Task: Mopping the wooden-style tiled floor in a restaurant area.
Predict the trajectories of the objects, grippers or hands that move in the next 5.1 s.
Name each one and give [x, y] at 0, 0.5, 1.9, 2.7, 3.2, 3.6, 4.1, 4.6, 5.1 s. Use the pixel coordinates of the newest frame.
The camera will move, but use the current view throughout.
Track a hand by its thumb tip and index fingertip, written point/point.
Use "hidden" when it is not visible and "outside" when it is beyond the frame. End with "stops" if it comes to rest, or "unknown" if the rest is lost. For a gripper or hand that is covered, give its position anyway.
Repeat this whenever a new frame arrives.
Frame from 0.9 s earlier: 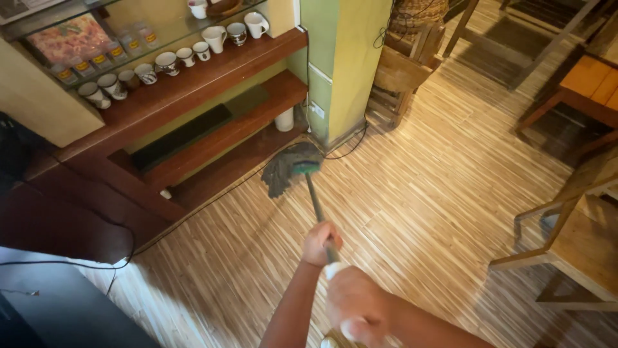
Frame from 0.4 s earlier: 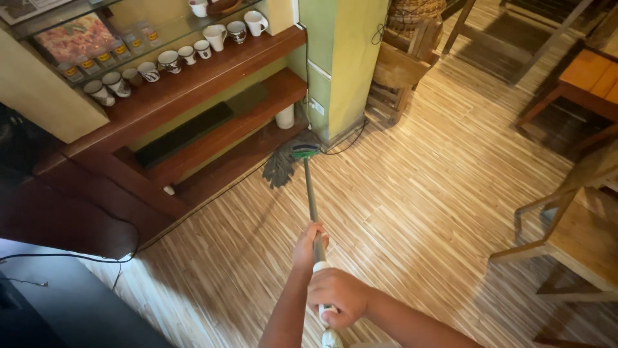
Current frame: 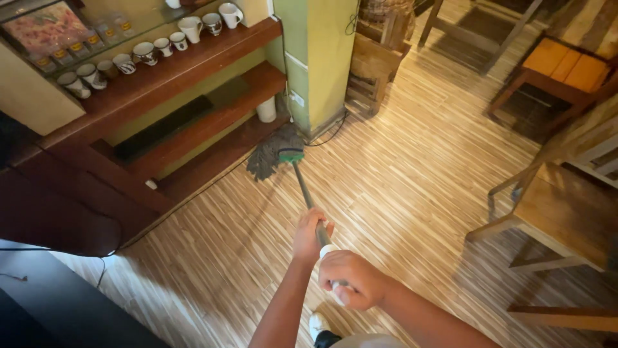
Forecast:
grey string mop with long handle: [302, 186] [393, 278] outside [513, 170] [538, 208] [587, 310] [579, 328] [494, 218] [488, 170]
left hand: [332, 225]/[323, 219] [425, 298]/[418, 299] outside [482, 268]/[469, 233] [493, 279]/[480, 245] outside outside [494, 272]/[488, 264] [458, 262]/[446, 230]
right hand: [335, 296]/[336, 290] outside outside [547, 240]/[523, 242] [559, 285]/[550, 297] outside outside outside/[542, 336] [506, 237]/[487, 236]

